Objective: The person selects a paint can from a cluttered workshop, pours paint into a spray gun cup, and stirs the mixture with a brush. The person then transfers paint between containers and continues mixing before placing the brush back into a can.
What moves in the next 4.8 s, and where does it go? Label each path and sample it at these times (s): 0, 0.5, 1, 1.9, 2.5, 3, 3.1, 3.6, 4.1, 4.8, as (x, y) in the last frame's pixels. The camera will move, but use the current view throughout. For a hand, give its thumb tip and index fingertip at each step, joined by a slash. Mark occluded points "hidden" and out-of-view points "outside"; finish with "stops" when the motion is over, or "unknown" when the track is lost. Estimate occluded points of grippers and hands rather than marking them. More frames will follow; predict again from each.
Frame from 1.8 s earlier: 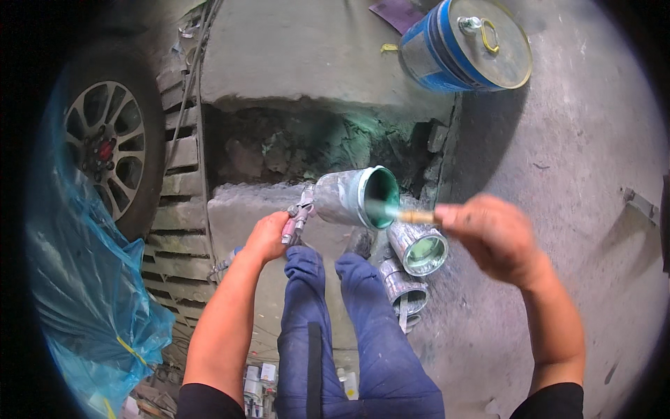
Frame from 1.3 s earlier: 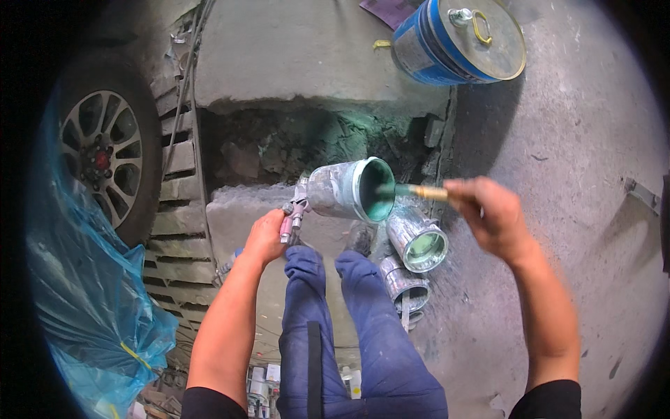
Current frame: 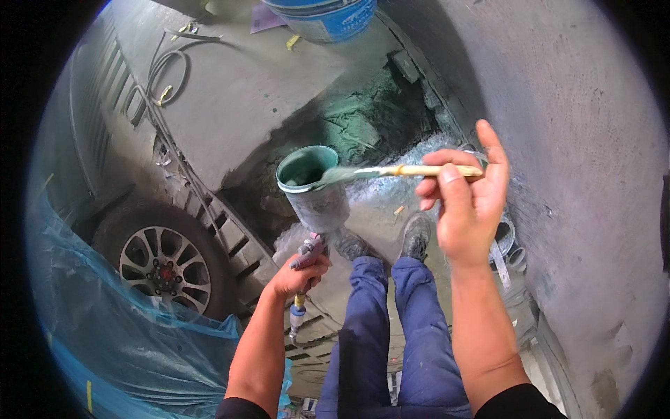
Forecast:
spray gun with paint cup: (319, 215) (327, 216) (326, 227) (350, 237) (350, 232) (343, 226) (340, 223) (335, 212) (329, 201) (332, 195)
wooden-handled paintbrush: (398, 171) (403, 159) (416, 162) (473, 173) (425, 180) (464, 186) (460, 179) (417, 242) (442, 231) (431, 211)
left hand: (325, 270)/(328, 266) (327, 276)/(332, 274) (326, 289)/(332, 286) (330, 279)/(334, 275) (326, 272)/(323, 270) (317, 265)/(320, 259) (314, 262)/(316, 256) (316, 257)/(315, 251) (315, 253)/(312, 243) (324, 246)/(320, 241)
right hand: (449, 167)/(474, 127) (434, 151)/(451, 118) (466, 149)/(469, 119) (518, 160)/(521, 126) (458, 152)/(461, 113) (493, 169)/(506, 140) (496, 174)/(511, 139) (440, 246)/(463, 201) (457, 240)/(475, 209) (444, 229)/(459, 200)

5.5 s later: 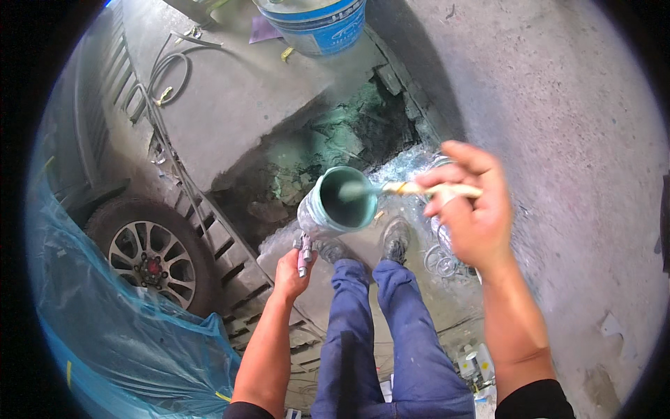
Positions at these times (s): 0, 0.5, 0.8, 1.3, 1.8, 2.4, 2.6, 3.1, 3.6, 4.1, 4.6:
spray gun with paint cup: (321, 216) (325, 221) (322, 222) (329, 224) (327, 224) (313, 225) (301, 214) (293, 171) (298, 183) (333, 255) outside
wooden-handled paintbrush: (406, 190) (382, 195) (381, 219) (394, 238) (400, 198) (424, 141) (411, 179) (402, 264) (397, 290) (415, 335) (481, 377)
left hand: (314, 256)/(307, 258) (310, 255)/(306, 254) (306, 254)/(304, 251) (305, 255)/(309, 247) (305, 254)/(309, 245) (310, 247)/(313, 237) (309, 241)/(307, 238) (310, 207)/(305, 203) (310, 223)/(303, 224) (339, 295)/(333, 292) outside/(378, 394)
right hand: (443, 191)/(443, 149) (410, 211)/(390, 176) (417, 232)/(400, 201) (417, 240)/(406, 218) (423, 206)/(415, 182) (436, 147)/(441, 142) (421, 189)/(426, 182) (412, 276)/(415, 268) (404, 303)/(407, 296) (415, 349)/(421, 339) (483, 391)/(492, 376)

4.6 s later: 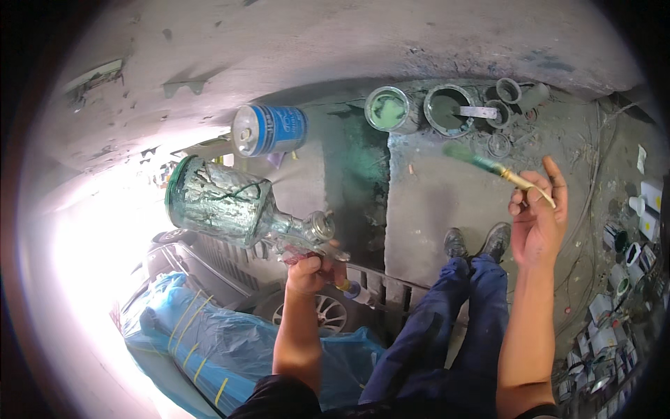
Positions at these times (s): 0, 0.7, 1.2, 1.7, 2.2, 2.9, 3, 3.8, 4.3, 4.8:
spray gun with paint cup: (256, 223) (301, 220) (536, 250) (603, 281) (604, 284) (492, 267) (464, 259) (345, 250) (342, 248) (307, 224)
wooden-handled paintbrush: (502, 173) (535, 251) (583, 332) (574, 373) (578, 377) (601, 284) (589, 259) (357, 161) (338, 164) (336, 173)
round green-stained cup lid: hidden (599, 362) (599, 362) (599, 362) (598, 368) (595, 276) (574, 251) (320, 177) (309, 187) (307, 199)
left hand: (311, 263)/(331, 247) (355, 256)/(359, 255) (530, 283)/(518, 284) (584, 303)/(576, 306) (588, 304)/(582, 306) (478, 292)/(473, 289) (453, 286)/(446, 288) (362, 288)/(355, 281) (357, 288)/(352, 283) (331, 239)/(335, 243)
right hand: (534, 186)/(543, 160) (541, 286)/(548, 251) (580, 334)/(584, 328) (577, 365)/(575, 363) (584, 367)/(579, 367) (594, 285)/(600, 274) (578, 260)/(586, 245) (354, 168)/(353, 150) (335, 174)/(335, 160) (329, 185)/(335, 174)

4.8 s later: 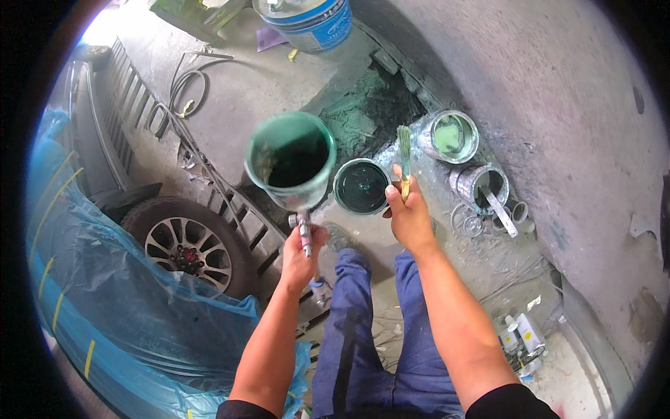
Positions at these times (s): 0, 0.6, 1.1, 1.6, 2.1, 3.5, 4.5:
spray gun with paint cup: (296, 184) (292, 160) (315, 157) (324, 154) (330, 148) (334, 148) (340, 147)
wooden-handled paintbrush: (405, 178) (397, 194) (382, 193) (399, 193) (390, 197) (394, 204) (399, 196)
round green-stained cup lid: (362, 186) (343, 186) (355, 189) (363, 199) (365, 203) (370, 208) (372, 210)
left hand: (322, 231)/(322, 236) (328, 203)/(324, 207) (341, 202)/(337, 204) (347, 206)/(343, 211) (351, 203)/(347, 208) (354, 205)/(352, 206) (355, 209)/(351, 208)
right hand: (390, 186)/(394, 171) (402, 209)/(418, 178) (401, 196)/(414, 162) (407, 196)/(417, 161) (389, 198)/(395, 158) (401, 198)/(412, 172) (411, 191)/(412, 163)

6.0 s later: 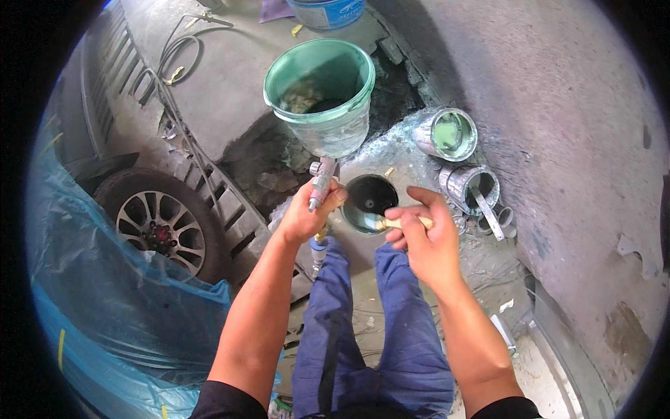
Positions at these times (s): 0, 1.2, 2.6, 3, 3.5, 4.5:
spray gun with paint cup: (328, 128) (328, 128) (304, 133) (253, 133) (252, 136) (338, 161)
wooden-handled paintbrush: (390, 222) (379, 249) (379, 233) (439, 106) (374, 197) hidden
round green-stained cup lid: (370, 203) (368, 211) (356, 198) (325, 186) (330, 188) (481, 188)
left hand: (346, 192)/(339, 197) (344, 200)/(341, 205) (330, 195)/(324, 196) (295, 186)/(295, 194) (297, 188)/(297, 193) (360, 212)/(359, 211)
right hand: (406, 213)/(409, 193) (392, 277)/(372, 258) (389, 228)/(387, 208) (480, 115)/(476, 101) (378, 208)/(388, 190) (490, 203)/(493, 198)

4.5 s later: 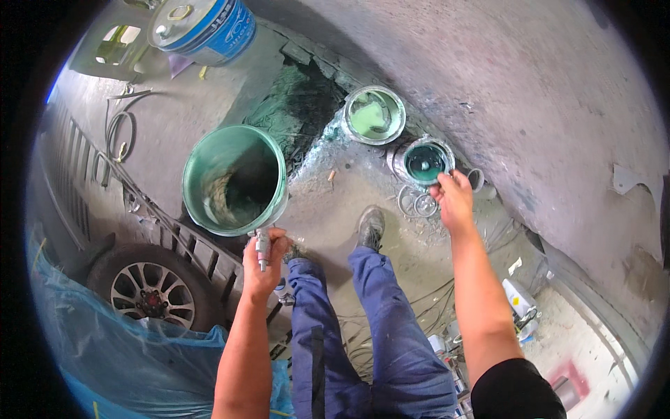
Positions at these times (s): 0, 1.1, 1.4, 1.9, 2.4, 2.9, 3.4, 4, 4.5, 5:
spray gun with paint cup: (245, 197) (227, 182) (229, 186) (243, 189) (304, 153) (304, 149) (251, 200) (182, 225) (140, 234) (164, 231)
wooden-handled paintbrush: hidden (433, 115) (439, 118) (452, 134) hidden hidden hidden hidden (198, 186) (253, 65)
round green-stained cup lid: (427, 162) (403, 122) (410, 122) (424, 130) (445, 169) (447, 167) (425, 146) (242, 195) (179, 222) (205, 209)
left hand: (283, 239)/(284, 237) (253, 214)/(246, 209) (252, 216)/(250, 217) (267, 223)/(256, 226) (302, 204)/(293, 195) (301, 198)/(288, 189) (272, 243)/(273, 243) (211, 254)/(218, 250) (171, 245)/(180, 250) (195, 227)/(203, 233)
right hand: (440, 176)/(446, 169) (407, 139)/(415, 116) (410, 139)/(420, 117) (423, 142)/(439, 126) (443, 184)/(461, 173) (445, 183)/(462, 171) (428, 147)/(443, 135) (258, 208)/(267, 186) (204, 192)/(210, 174) (256, 56)/(266, 51)

